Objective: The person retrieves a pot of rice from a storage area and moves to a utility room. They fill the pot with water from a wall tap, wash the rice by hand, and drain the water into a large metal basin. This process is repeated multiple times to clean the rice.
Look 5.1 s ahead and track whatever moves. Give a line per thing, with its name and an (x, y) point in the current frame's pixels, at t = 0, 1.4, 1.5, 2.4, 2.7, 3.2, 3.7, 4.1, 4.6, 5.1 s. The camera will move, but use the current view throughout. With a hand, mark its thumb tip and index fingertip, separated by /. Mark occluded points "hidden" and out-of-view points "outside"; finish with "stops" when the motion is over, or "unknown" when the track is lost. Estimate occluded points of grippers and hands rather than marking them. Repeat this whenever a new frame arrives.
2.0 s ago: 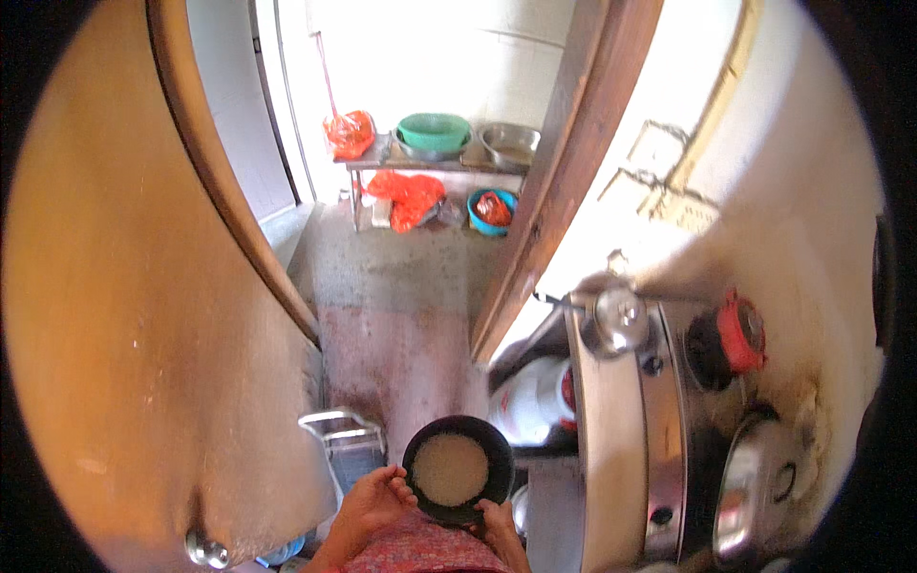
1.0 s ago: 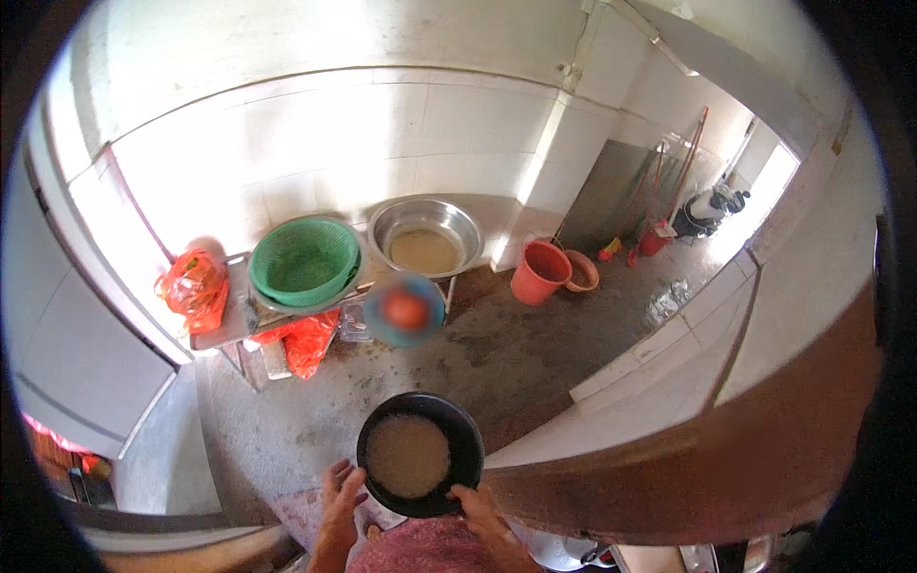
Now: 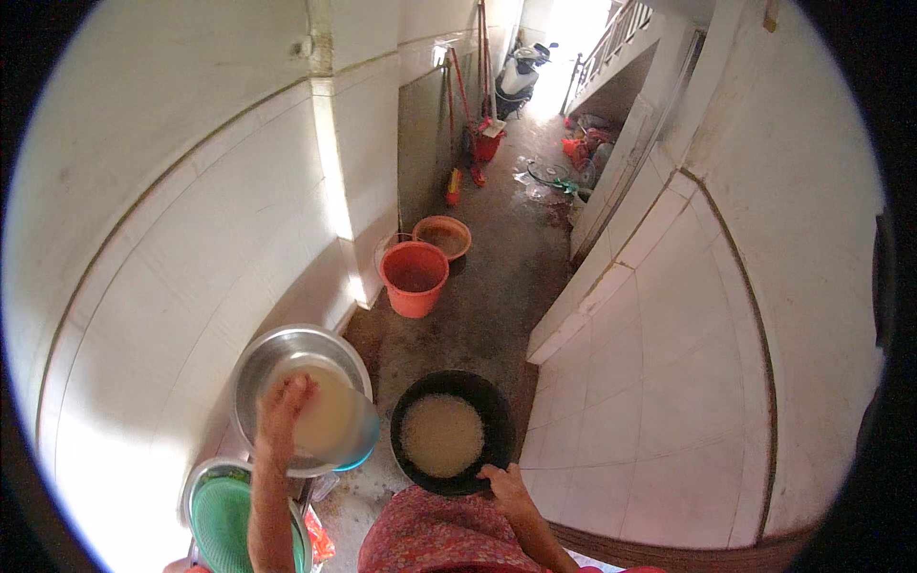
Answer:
black rice pot: (451, 433) (479, 272) (473, 257) (428, 320) (405, 362) (418, 384) (417, 397) (370, 346) (349, 272) (367, 193)
large steel basin: (302, 400) (302, 400) (302, 400) (302, 400) (302, 400) (344, 302) (374, 274) (398, 233) (446, 213) (460, 232)
left hand: (298, 381)/(307, 382) (292, 53)/(283, 45) (287, 54)/(275, 48) (436, 332)/(426, 342) (437, 370)/(436, 373) (446, 365)/(445, 367) (446, 383)/(445, 383) (403, 345)/(400, 350) (376, 296)/(374, 295) (369, 205)/(371, 210)
right hand: (474, 498)/(478, 475) (491, 298)/(493, 305) (481, 277)/(481, 286) (468, 306)/(469, 303) (437, 284)/(437, 299) (390, 290)/(384, 295) (431, 275)/(428, 274) (454, 247)/(451, 246) (476, 238)/(487, 253) (472, 239)/(472, 244)

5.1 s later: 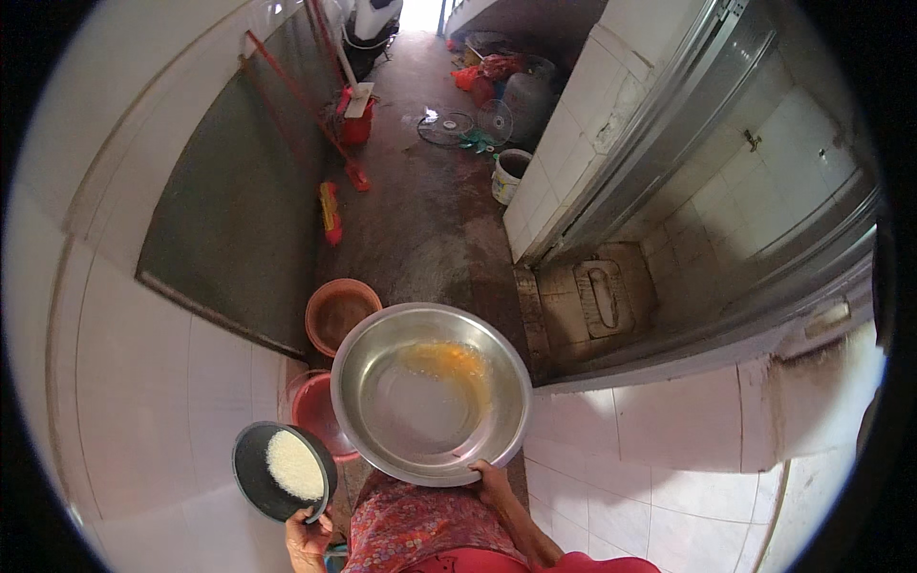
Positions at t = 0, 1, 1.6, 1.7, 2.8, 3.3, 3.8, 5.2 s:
black rice pot: (284, 471) (367, 224) (379, 138) (378, 139) (391, 155) (410, 139) (446, 151) (532, 473)
large steel basin: (431, 394) (593, 293) (455, 369) (455, 369) (568, 310) (529, 322) (502, 316) (399, 571)
left hand: (309, 510)/(313, 501) (362, 252)/(372, 255) (361, 154)/(366, 159) (360, 156)/(364, 160) (377, 169)/(381, 178) (388, 149)/(389, 156) (413, 144)/(414, 152) (529, 436)/(515, 429)
right hand: (473, 464)/(471, 457) (575, 340)/(574, 343) (429, 375)/(427, 379) (432, 373)/(431, 377) (574, 340)/(572, 344) (509, 338)/(517, 344) (448, 327)/(457, 330) (379, 518)/(376, 516)

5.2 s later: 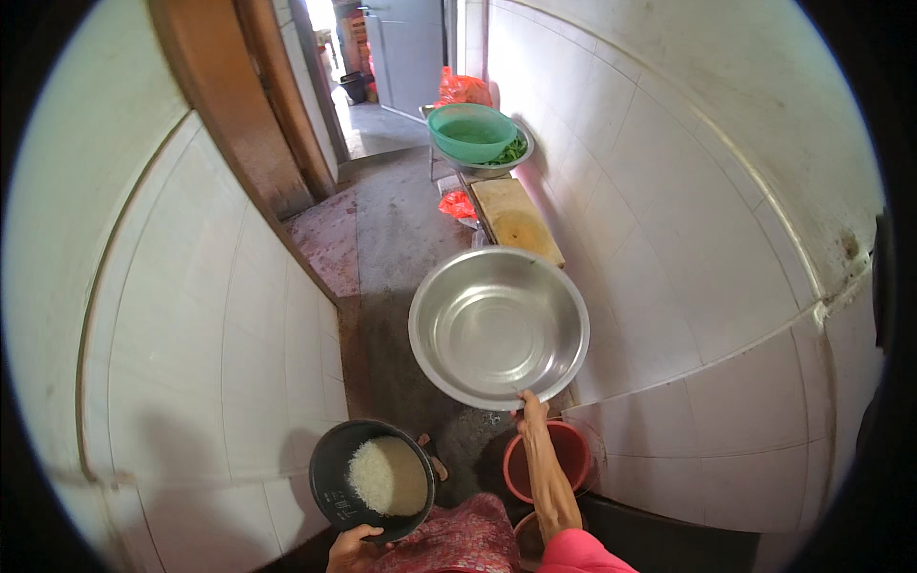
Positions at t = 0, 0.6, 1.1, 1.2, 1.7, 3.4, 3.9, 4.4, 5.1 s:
black rice pot: (371, 480) (343, 408) (376, 369) (382, 363) (375, 368) (376, 490) (373, 535) outside outside
large steel basin: (499, 328) (521, 253) (524, 237) (515, 236) stops
left hand: (381, 527)/(396, 532) (357, 443)/(367, 443) (391, 407)/(402, 409) (392, 401)/(404, 405) (378, 407)/(392, 411) (409, 522)/(408, 518) (409, 557)/(411, 554) outside outside
right hand: (522, 391)/(523, 391) (525, 308)/(526, 312) (544, 287)/(541, 298) (573, 282)/(582, 289) (833, 235)/(857, 245) unknown

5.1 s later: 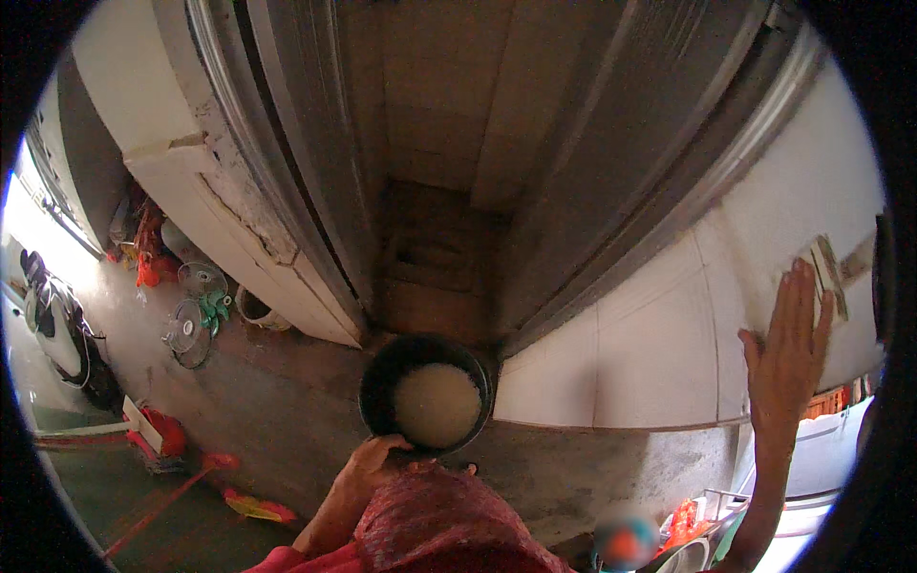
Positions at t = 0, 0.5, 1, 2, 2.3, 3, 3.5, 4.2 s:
black rice pot: (426, 395) (431, 266) (443, 145) (434, 78) (415, 75) (408, 71) (405, 64) (402, 60)
brass tap handle: outside outside outside (393, 5) (372, 22) (372, 12) stops
left hand: (408, 444)/(410, 433) (403, 309)/(404, 302) (405, 170)/(400, 184) (421, 85)/(420, 96) (408, 77)/(404, 91) (395, 75)/(396, 87) (392, 65)/(392, 81) (390, 63)/(389, 75)
right hand: (755, 332)/(794, 279) (546, 307)/(567, 283) (485, 162)/(494, 142) outside (373, 9)/(372, 10) outside/(373, 3) stops

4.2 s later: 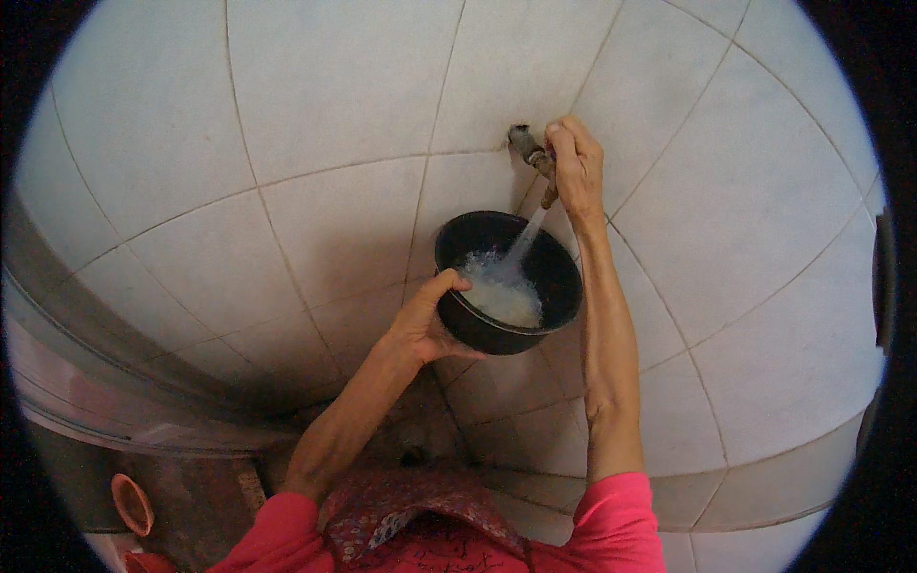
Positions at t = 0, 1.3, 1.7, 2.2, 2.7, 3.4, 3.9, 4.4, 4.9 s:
black rice pot: (507, 282) (513, 279) (519, 275) (518, 274) (514, 283) (429, 410) (316, 494) (228, 534) (165, 556)
brass tap handle: (560, 150) (572, 150) (573, 150) (572, 152) (569, 156) (595, 166) hidden hidden hidden
left hand: (467, 281)/(476, 281) (470, 282)/(480, 277) (471, 278)/(484, 276) (473, 278)/(484, 273) (470, 292)/(483, 283) (402, 450)/(369, 416) (331, 532)/(306, 523) (251, 563)/(243, 560) outside
right hand: (555, 124)/(554, 144) (568, 134)/(570, 136) (569, 135)/(576, 129) (568, 134)/(576, 134) (564, 139)/(567, 138) (406, 433)/(389, 418) (370, 478)/(353, 477) (278, 536)/(271, 538) (198, 549)/(197, 545)

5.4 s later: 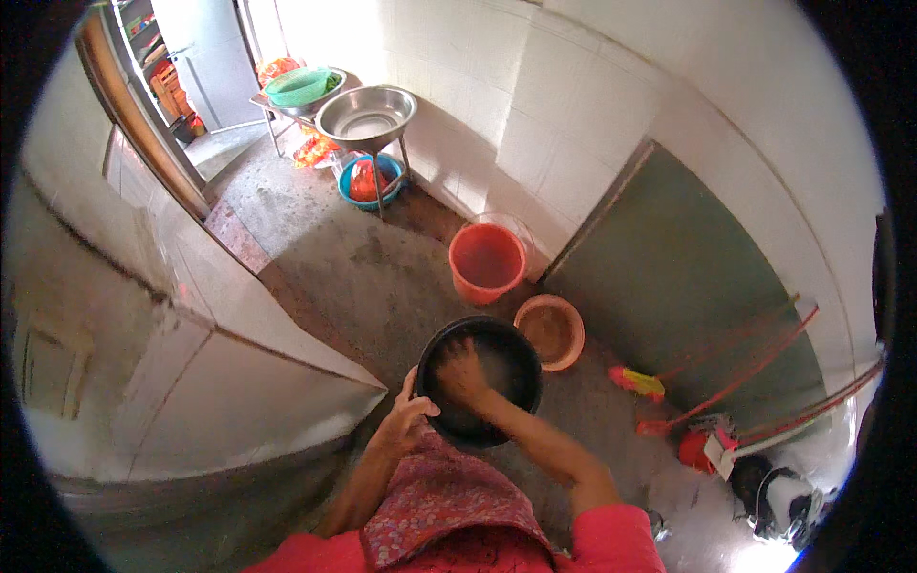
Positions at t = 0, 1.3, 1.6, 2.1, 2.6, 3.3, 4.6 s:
black rice pot: (479, 381) (348, 156) (296, 136) (244, 116) (213, 117) (184, 129) (183, 125)
left hand: (428, 418)/(435, 401) (329, 179)/(322, 179) (280, 153)/(269, 157) (236, 129)/(229, 132) (207, 127)/(200, 135) (180, 137)/(175, 147) (179, 132)/(174, 143)
right hand: (439, 376)/(441, 362) (362, 200)/(362, 205) (284, 174)/(280, 174) (256, 155)/(256, 158) (213, 140)/(211, 142) (188, 154)/(190, 155) (193, 143)/(190, 150)

